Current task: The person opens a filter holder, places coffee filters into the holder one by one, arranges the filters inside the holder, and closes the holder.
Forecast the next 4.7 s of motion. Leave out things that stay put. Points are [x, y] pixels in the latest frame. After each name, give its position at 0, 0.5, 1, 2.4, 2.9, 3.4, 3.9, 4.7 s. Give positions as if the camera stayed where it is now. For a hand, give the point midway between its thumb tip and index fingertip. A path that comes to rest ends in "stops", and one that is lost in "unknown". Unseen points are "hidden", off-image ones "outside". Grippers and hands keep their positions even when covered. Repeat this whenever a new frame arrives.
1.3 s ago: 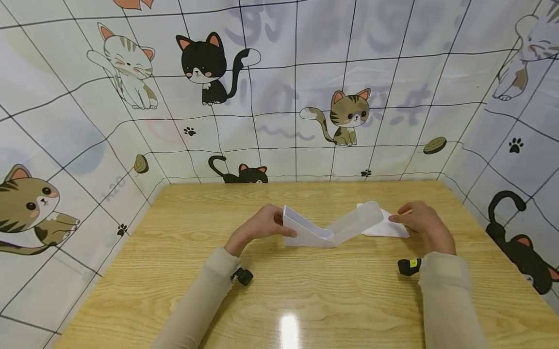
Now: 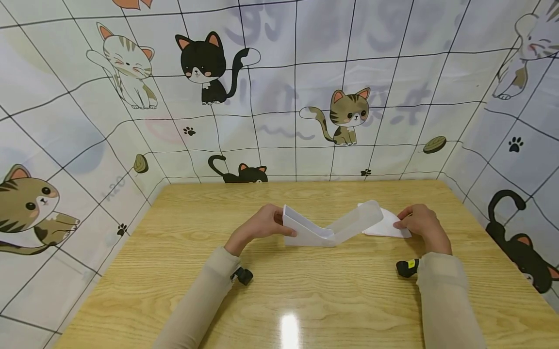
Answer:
white paper coffee filter: [386, 223] [387, 222] [388, 219] [391, 204] [389, 198] [388, 192] [384, 188] [383, 184]
right hand: [402, 223] [404, 221] [410, 219] [417, 204] [415, 199] [413, 193] [410, 189] [409, 184]

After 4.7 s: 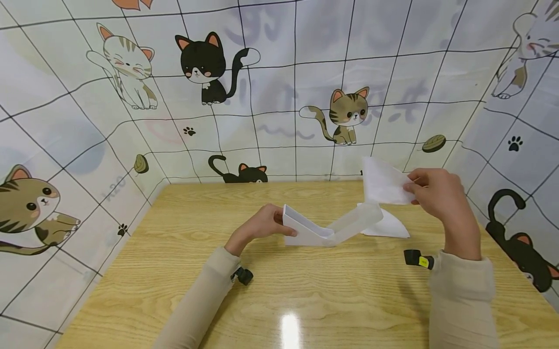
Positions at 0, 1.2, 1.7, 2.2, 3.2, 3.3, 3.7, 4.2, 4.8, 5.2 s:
white paper coffee filter: [383, 183] [376, 181] [369, 181] [353, 187] [334, 195] [331, 196] [322, 202] [314, 205] [308, 208] [306, 209]
right hand: [409, 184] [402, 182] [395, 182] [378, 185] [358, 191] [355, 193] [346, 198] [339, 201] [330, 204] [327, 205]

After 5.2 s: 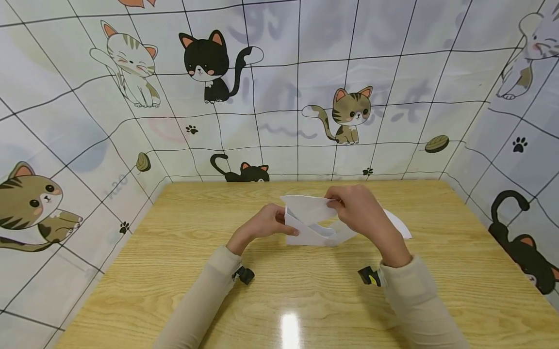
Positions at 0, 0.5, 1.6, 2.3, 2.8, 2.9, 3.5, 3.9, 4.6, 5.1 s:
white paper coffee filter: [308, 208] [307, 209] [305, 210] [306, 211] [308, 212] [307, 213] [307, 214] [306, 215] [306, 218] [304, 220]
right hand: [330, 205] [328, 207] [326, 211] [327, 212] [327, 214] [326, 213] [326, 217] [326, 219] [326, 223] [327, 228]

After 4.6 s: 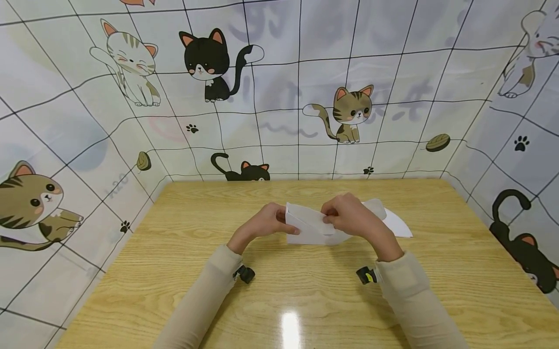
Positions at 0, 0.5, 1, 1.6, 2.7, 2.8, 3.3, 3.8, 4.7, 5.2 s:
right hand: [327, 222] [328, 227] [327, 229] [325, 231] [323, 235] [322, 234] [320, 231] [327, 218] [362, 194] [391, 184]

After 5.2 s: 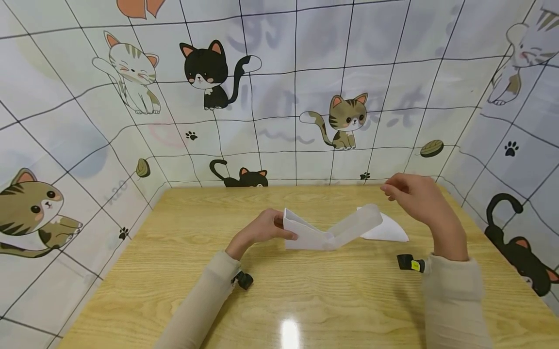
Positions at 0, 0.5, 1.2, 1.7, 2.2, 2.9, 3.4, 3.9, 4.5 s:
right hand: [386, 188] [395, 206] [399, 219] [398, 225] [399, 227] [402, 227] [403, 226] [405, 224] [407, 222]

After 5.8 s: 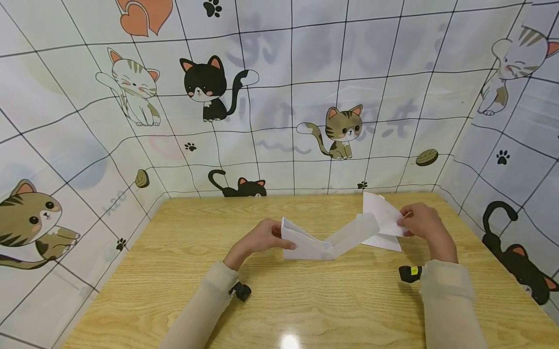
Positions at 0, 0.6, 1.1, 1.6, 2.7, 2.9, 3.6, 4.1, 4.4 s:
white paper coffee filter: [382, 216] [382, 211] [379, 206] [377, 201] [374, 195] [374, 194] [369, 193] [367, 192] [364, 192]
right hand: [402, 221] [404, 214] [402, 210] [400, 205] [400, 200] [400, 199] [395, 198] [393, 198] [390, 198]

